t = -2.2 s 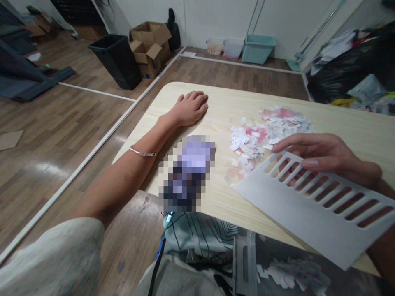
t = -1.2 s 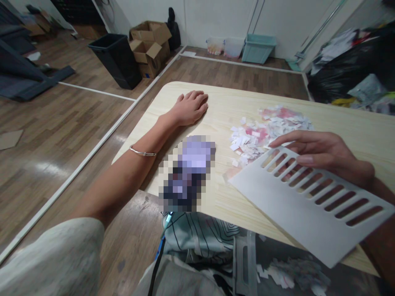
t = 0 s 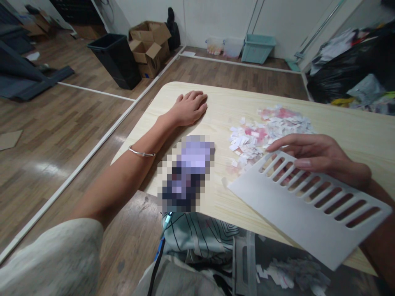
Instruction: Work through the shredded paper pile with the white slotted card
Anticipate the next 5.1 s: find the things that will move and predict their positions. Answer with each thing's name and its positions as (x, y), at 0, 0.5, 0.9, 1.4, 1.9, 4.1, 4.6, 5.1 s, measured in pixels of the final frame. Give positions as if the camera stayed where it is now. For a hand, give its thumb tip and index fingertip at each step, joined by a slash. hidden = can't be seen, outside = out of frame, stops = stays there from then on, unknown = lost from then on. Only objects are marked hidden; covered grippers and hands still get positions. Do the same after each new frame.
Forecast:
white slotted plastic card: (310, 206) (313, 208) (304, 202) (299, 201) (295, 198) (281, 190) (285, 199) (297, 206)
right hand: (280, 166)/(266, 151) (280, 164)/(270, 152) (276, 160)/(267, 146) (274, 155)/(265, 143) (274, 160)/(265, 144) (266, 150)/(256, 135) (263, 160)/(256, 145) (268, 164)/(257, 150)

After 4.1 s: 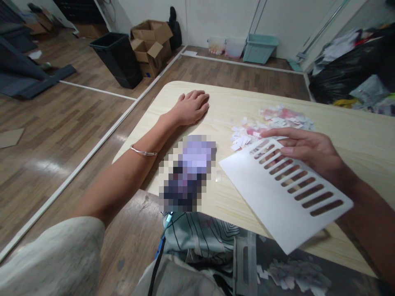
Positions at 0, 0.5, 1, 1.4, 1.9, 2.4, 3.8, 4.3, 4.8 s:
white slotted plastic card: (285, 192) (289, 201) (301, 208) (292, 205) (293, 204) (300, 202) (290, 191) (291, 181) hidden
right hand: (270, 150)/(259, 136) (267, 161)/(259, 146) (272, 165)/(261, 151) (267, 158)/(256, 145) (270, 157)/(259, 145) (276, 158)/(268, 142) (274, 149)/(267, 135) (279, 139)/(273, 130) unknown

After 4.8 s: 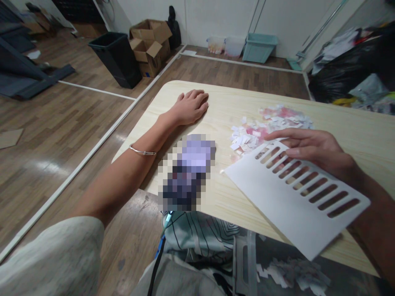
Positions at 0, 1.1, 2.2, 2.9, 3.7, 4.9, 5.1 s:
white slotted plastic card: hidden (298, 201) hidden (287, 191) (283, 188) (281, 189) (292, 195)

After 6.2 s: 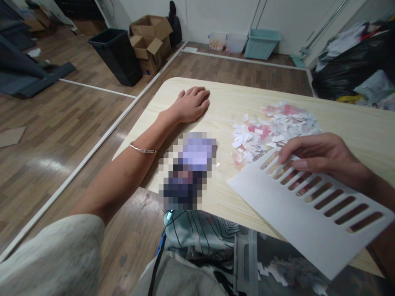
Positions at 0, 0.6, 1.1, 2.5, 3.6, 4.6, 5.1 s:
white slotted plastic card: (313, 209) (315, 216) (305, 217) (300, 226) (324, 214) (301, 204) (292, 194)
right hand: (283, 164)/(281, 164) (283, 169)/(281, 167) (274, 173)/(270, 174) (271, 178)/(258, 164) (280, 159)/(267, 147) (274, 157)/(263, 144) (273, 152)/(265, 136)

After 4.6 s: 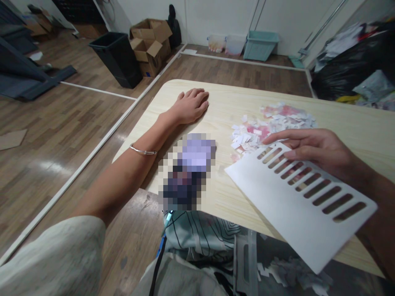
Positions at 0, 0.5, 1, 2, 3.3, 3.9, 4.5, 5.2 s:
white slotted plastic card: (302, 203) (293, 192) (284, 191) (282, 188) (282, 189) (283, 189) (284, 190) (292, 191)
right hand: (274, 156)/(263, 143) (273, 151)/(265, 135) (267, 154)/(256, 132) (266, 152)/(261, 134) (267, 160)/(263, 137) (265, 159)/(263, 137) (268, 153)/(262, 136) (272, 152)/(265, 137)

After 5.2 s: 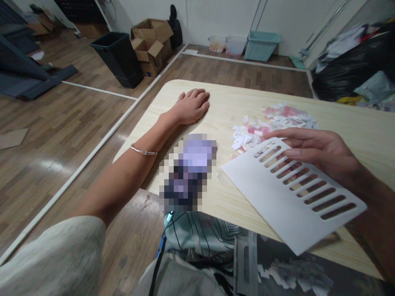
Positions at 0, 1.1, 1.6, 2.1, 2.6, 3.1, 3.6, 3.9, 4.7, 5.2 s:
white slotted plastic card: (293, 193) (292, 202) (290, 200) (292, 204) (294, 207) (287, 205) (292, 206) (292, 208) (291, 209) (288, 206)
right hand: (273, 154)/(266, 139) (269, 162)/(257, 149) (267, 160)/(255, 147) unknown

